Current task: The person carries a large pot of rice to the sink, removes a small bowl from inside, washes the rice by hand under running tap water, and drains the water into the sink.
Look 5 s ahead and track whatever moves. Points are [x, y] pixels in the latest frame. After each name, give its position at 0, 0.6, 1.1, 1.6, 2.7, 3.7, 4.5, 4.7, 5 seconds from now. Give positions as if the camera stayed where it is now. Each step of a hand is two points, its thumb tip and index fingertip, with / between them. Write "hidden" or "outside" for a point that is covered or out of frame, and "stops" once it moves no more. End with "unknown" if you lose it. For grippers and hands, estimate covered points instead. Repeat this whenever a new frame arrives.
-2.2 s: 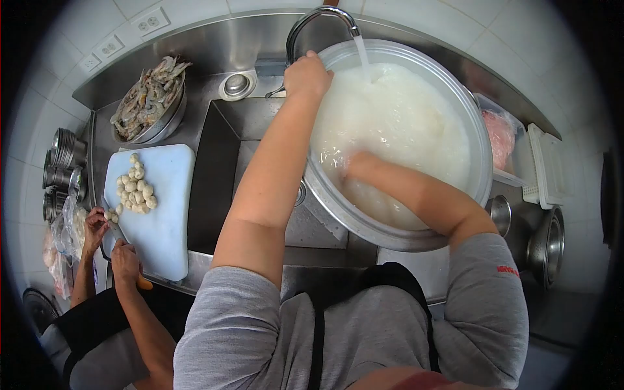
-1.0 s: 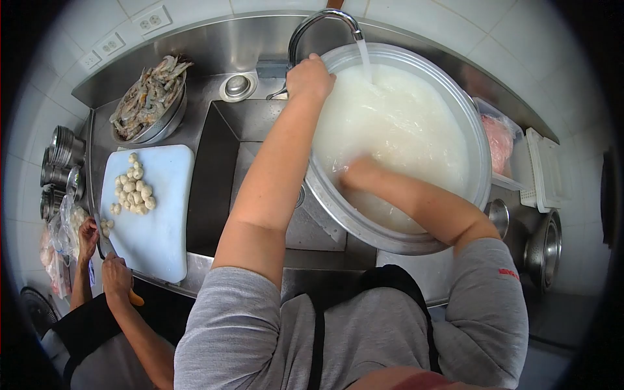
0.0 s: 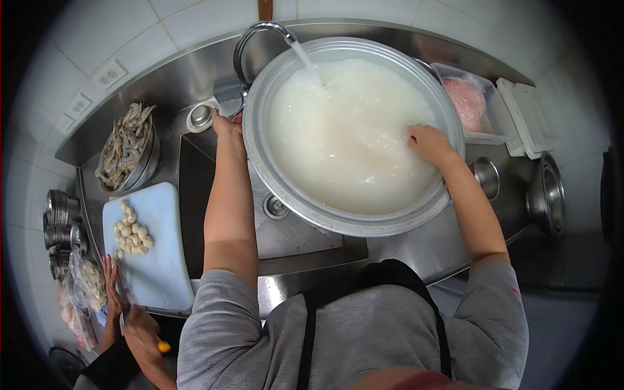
large metal pot of rice: [354, 136] [355, 137] [377, 163] [433, 210] [436, 204] stops
chrome faucet lever: [235, 114] [238, 108] [241, 102] stops
left hand: [212, 106]/[225, 112] [265, 75]/[274, 78] [285, 104]/[289, 103] [363, 148]/[361, 139] [341, 155]/[337, 149] [330, 160]/[331, 155] [326, 167]/[329, 157] [323, 166]/[324, 156] [323, 166]/[323, 162]
right hand: [406, 139]/[412, 138] [476, 147]/[467, 129] [511, 198]/[498, 169] [548, 268]/[541, 227] [577, 254]/[562, 194] [582, 246]/[564, 180] [585, 245]/[565, 172] stops

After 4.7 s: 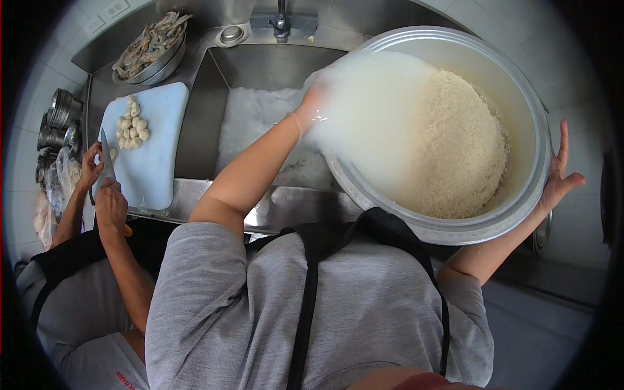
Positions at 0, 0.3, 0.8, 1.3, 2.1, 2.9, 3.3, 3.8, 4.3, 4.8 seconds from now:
large metal pot of rice: [435, 135] [434, 133] [430, 130] [429, 131] [430, 129] [432, 127] [432, 126] [430, 120] [390, 80] [377, 68]
chrome faucet lever: [275, 22] [275, 22] [275, 22] [275, 22] [275, 22] [275, 22] [275, 22] [275, 22] [275, 22] [266, 36]
left hand: [336, 87]/[338, 82] [335, 87]/[336, 86] [338, 85]/[339, 87] [338, 89]/[340, 85] [338, 90]/[342, 87] [336, 87]/[341, 87] [337, 85]/[341, 86] [367, 39]/[369, 44] [325, 7]/[322, 7] [246, 50]/[239, 51]
right hand: [583, 182]/[558, 125] [585, 180]/[559, 123] [584, 172]/[559, 118] [579, 169]/[557, 118] [580, 164]/[555, 111] [581, 163]/[558, 111] [583, 164]/[558, 115] [541, 186]/[531, 166] [477, 134]/[479, 126] [466, 108]/[467, 100]

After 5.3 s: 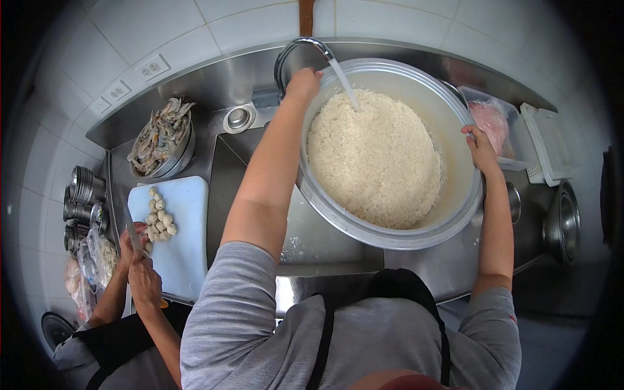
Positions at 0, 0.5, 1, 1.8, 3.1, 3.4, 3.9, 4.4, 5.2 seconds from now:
large metal pot of rice: [389, 153] [388, 152] [391, 154] [391, 154] [388, 156] [376, 154] [381, 159] [390, 156] [385, 153]
left hand: [320, 71]/[315, 75] [317, 68]/[313, 75] [318, 68]/[315, 74] [318, 65]/[313, 69] [320, 69]/[315, 71] [313, 69]/[309, 64] [322, 71]/[316, 66] [333, 70]/[320, 71] [321, 78]/[317, 78]
right hand: [466, 141]/[463, 132] [358, 84]/[363, 85] [373, 169]/[359, 146] [377, 133]/[376, 111] [369, 155]/[365, 131] [384, 123]/[387, 118] [369, 136]/[370, 112] [382, 125]/[380, 106] [363, 94]/[361, 90]

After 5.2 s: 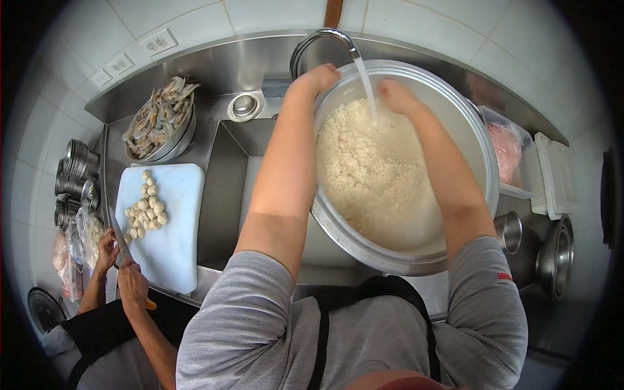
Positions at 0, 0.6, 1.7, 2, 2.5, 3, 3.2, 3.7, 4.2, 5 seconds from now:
left hand: [341, 73]/[335, 73] [338, 71]/[331, 75] [343, 67]/[334, 69] [343, 65]/[335, 68] [348, 63]/[339, 68] [351, 62]/[344, 65] [350, 61]/[344, 64] [348, 61]/[344, 60] [349, 61]/[345, 61] [363, 63]/[347, 64]
right hand: [384, 97]/[382, 93] [384, 186]/[376, 158] [375, 120]/[376, 113] [324, 183]/[321, 173] [402, 184]/[390, 158] [405, 157]/[403, 141] [410, 155]/[407, 132] [326, 154]/[321, 149] [410, 203]/[391, 188] [403, 165]/[412, 128]

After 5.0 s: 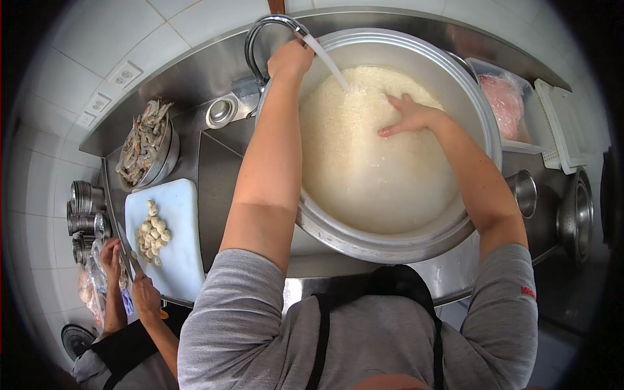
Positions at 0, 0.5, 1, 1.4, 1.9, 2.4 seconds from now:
right hand: [386, 138]/[393, 96] [368, 152]/[349, 130] [394, 116]/[398, 86] [356, 154]/[352, 121] [385, 96]/[393, 80] [347, 127]/[356, 113]

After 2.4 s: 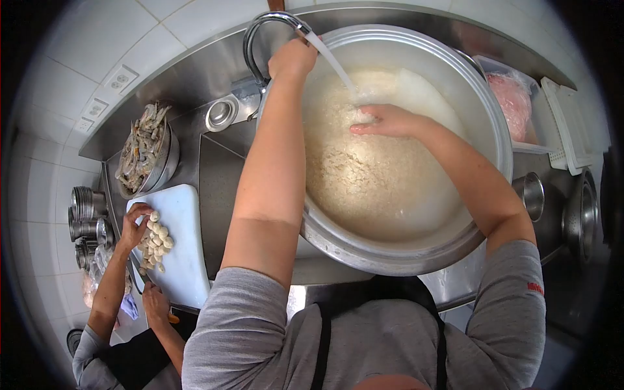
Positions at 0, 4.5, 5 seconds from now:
large metal pot of rice: [391, 149] [432, 274] [432, 274]

